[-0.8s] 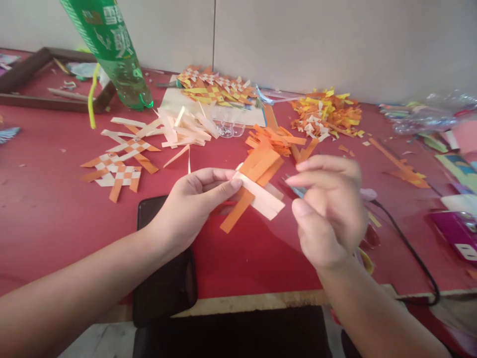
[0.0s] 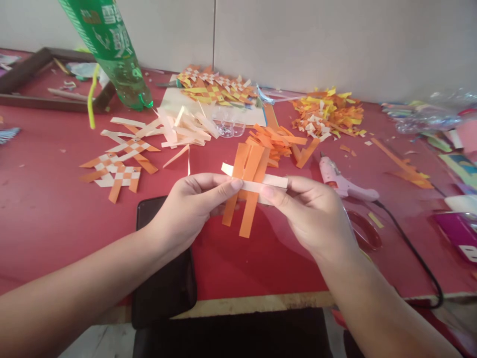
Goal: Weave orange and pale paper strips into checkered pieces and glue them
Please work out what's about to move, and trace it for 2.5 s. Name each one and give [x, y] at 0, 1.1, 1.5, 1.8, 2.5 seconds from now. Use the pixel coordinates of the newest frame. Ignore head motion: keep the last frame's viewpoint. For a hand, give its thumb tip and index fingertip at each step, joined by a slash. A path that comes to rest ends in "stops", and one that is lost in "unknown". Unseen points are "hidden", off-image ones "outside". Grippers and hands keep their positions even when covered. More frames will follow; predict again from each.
orange and pale woven paper piece: [249, 185] [252, 191] [260, 183] [261, 184] [252, 186]
left hand: [242, 180]/[243, 190] [248, 188]/[246, 198] [252, 200]/[256, 185] [248, 191]/[247, 191] [247, 185]/[246, 182]
right hand: [262, 188]/[259, 185] [256, 194]/[275, 210] [267, 186]/[263, 188] [263, 190]/[281, 210] [355, 184]/[353, 172]

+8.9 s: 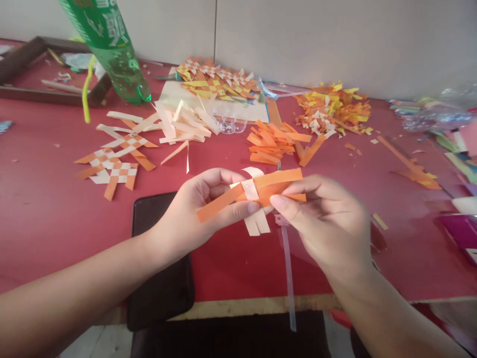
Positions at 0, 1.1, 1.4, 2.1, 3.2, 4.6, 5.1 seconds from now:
orange and pale woven paper piece: [255, 192] [263, 187] [259, 188] [267, 206] [269, 211] [261, 197] [256, 198]
left hand: [261, 204]/[246, 193] [254, 193]/[254, 184] [246, 192]/[247, 187] [262, 211]/[261, 212] [266, 209]/[265, 211] [261, 196]/[262, 208] [255, 197]/[266, 204]
right hand: [273, 199]/[290, 201] [280, 192]/[307, 186] [277, 194]/[307, 183] [285, 204]/[279, 207] [281, 202]/[301, 207] [281, 194]/[292, 184] [277, 192]/[276, 193]

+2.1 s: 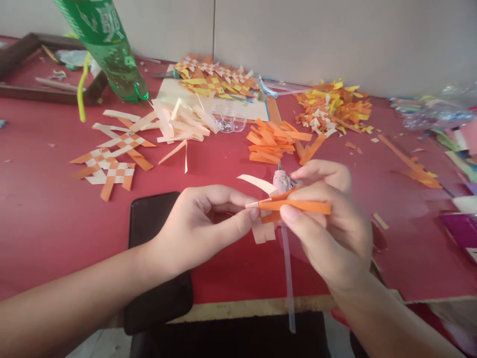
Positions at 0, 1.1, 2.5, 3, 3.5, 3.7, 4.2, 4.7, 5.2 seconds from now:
orange and pale woven paper piece: [267, 207] [269, 212] [261, 198] [256, 198] [253, 189] [252, 187] [252, 182] [260, 194] [261, 195]
left hand: [262, 212]/[261, 214] [266, 210]/[265, 212] [261, 197]/[262, 209] [254, 198]/[266, 205] [252, 190]/[260, 195] [251, 188]/[261, 193] [251, 191]/[257, 193] [261, 206]/[261, 199] [261, 200]/[263, 203]
right hand: [285, 205]/[280, 208] [281, 203]/[302, 208] [281, 194]/[293, 185] [277, 193]/[276, 194] [262, 212]/[255, 216] [258, 217]/[254, 220] [262, 231]/[253, 230] [271, 197]/[291, 171] [271, 200]/[289, 174]

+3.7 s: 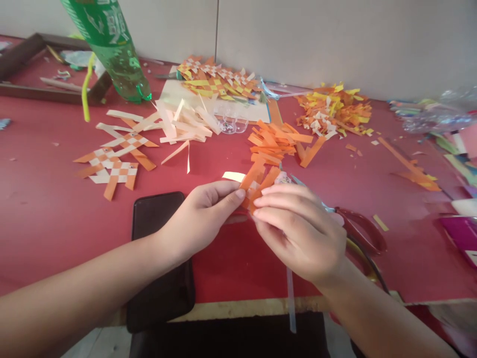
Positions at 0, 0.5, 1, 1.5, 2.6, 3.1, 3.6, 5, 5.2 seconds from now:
orange and pale woven paper piece: [254, 188] [254, 183] [262, 194] [262, 196] [241, 177] [250, 186] [250, 189] [249, 186] [249, 185]
pink hot glue gun: [283, 181] [283, 181] [283, 181] [283, 181] [302, 199] [322, 230] [334, 233] [331, 238] [330, 239]
left hand: [253, 189]/[263, 194] [253, 191]/[259, 193] [263, 207]/[263, 200] [264, 201]/[265, 203] [241, 177]/[245, 183] [249, 189]/[250, 202] [249, 191]/[253, 210] [244, 188]/[257, 187] [242, 187]/[249, 204]
right hand: [259, 217]/[256, 220] [264, 232]/[255, 230] [273, 198]/[293, 173] [273, 201]/[291, 176] [316, 216]/[308, 198] [309, 234]/[295, 216] [315, 236]/[306, 234] [316, 239]/[311, 243] [315, 238]/[310, 245]

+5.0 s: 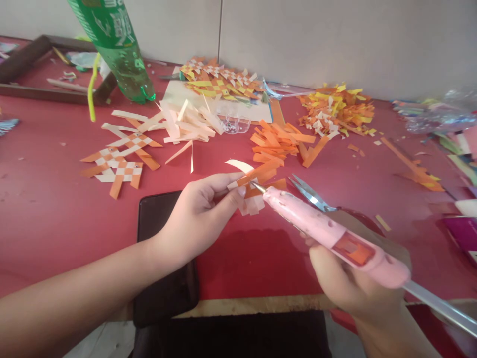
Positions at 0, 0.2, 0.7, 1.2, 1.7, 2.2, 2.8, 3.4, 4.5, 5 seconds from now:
orange and pale woven paper piece: [253, 185] [253, 184] [250, 182] [249, 181] [250, 180] [248, 179] [270, 222] [255, 208] stops
pink hot glue gun: [334, 237] [333, 238] [330, 239] [330, 234] [329, 235] [288, 211] [314, 228] stops
left hand: [248, 187]/[261, 187] [246, 186]/[253, 203] [245, 182]/[251, 203] [244, 183]/[246, 206] [244, 181]/[251, 202] [241, 177]/[249, 177] [268, 217]/[275, 235] [255, 192]/[266, 193] [256, 193]/[269, 191] [255, 191]/[265, 193]
right hand: [319, 238]/[314, 241] [318, 237]/[313, 244] [321, 237]/[318, 241] [320, 240]/[327, 251] [320, 240]/[325, 249] [312, 226]/[300, 206] [276, 180]/[268, 169] [274, 213]/[263, 212] [272, 216]/[265, 219] [271, 219]/[263, 219]

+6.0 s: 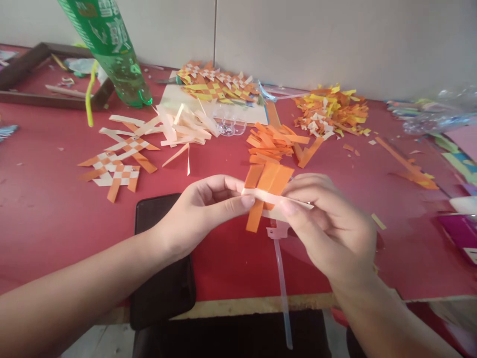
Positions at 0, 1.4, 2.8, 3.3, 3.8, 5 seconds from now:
orange and pale woven paper piece: [263, 194] [263, 200] [245, 185] [244, 186] [246, 188] [256, 196]
pink hot glue gun: [278, 229] [278, 229] hidden [318, 235] hidden [289, 213]
left hand: [253, 197]/[249, 195] [255, 199]/[254, 205] [239, 180]/[235, 167] [243, 186]/[238, 182] [245, 187]/[239, 184] [251, 197]/[239, 192]

